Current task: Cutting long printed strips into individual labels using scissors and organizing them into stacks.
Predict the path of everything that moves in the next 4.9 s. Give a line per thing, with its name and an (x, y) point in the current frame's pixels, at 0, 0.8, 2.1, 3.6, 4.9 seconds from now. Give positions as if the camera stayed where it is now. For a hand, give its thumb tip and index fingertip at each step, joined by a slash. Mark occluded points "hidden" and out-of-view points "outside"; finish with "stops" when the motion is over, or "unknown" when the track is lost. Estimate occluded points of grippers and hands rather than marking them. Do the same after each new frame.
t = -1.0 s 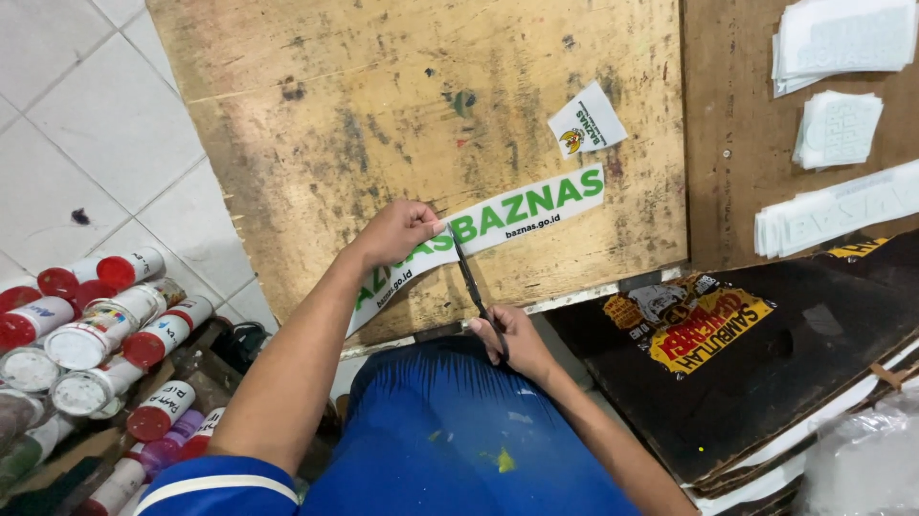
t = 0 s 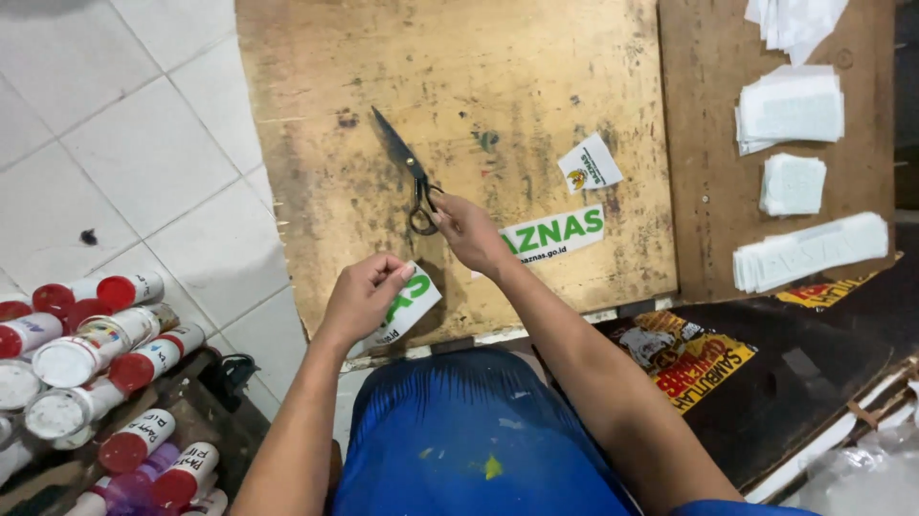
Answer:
long green BAZNAS label: (404, 305) (523, 279) (551, 231) (600, 293) (828, 249)
left hand: (409, 274)/(412, 275) (453, 288)/(456, 284) (513, 265)/(510, 221) (557, 314)/(564, 300) (755, 272)/(747, 263)
right hand: (436, 215)/(430, 207) (596, 267)/(595, 276) (579, 250)/(582, 205) (628, 288)/(614, 281) (891, 253)/(884, 246)

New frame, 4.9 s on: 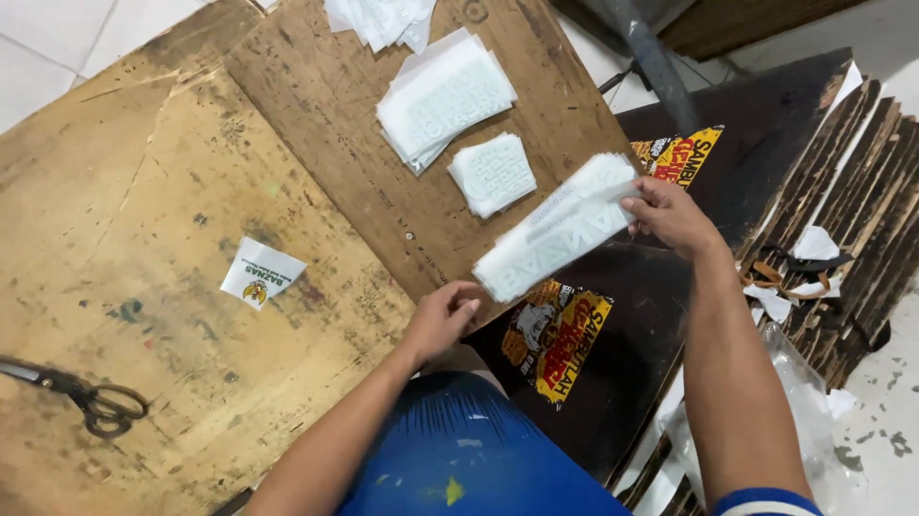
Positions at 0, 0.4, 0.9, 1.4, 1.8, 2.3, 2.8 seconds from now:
long green BAZNAS label: (560, 229) (563, 225) (538, 236) stops
small BAZNAS logo label: (261, 274) (261, 274) (271, 274) (330, 317) (358, 293) (404, 255) outside
left hand: (476, 305)/(477, 289) (279, 329)/(262, 314) (277, 299)/(240, 279) (315, 345)/(303, 317) (366, 317)/(360, 295) (387, 261)/(391, 240) (148, 365)/(87, 384)
right hand: (625, 203)/(619, 196) (624, 183)/(628, 167) (457, 253)/(459, 222) (329, 328)/(334, 312) (372, 324)/(376, 321) (419, 228)/(417, 212) outside

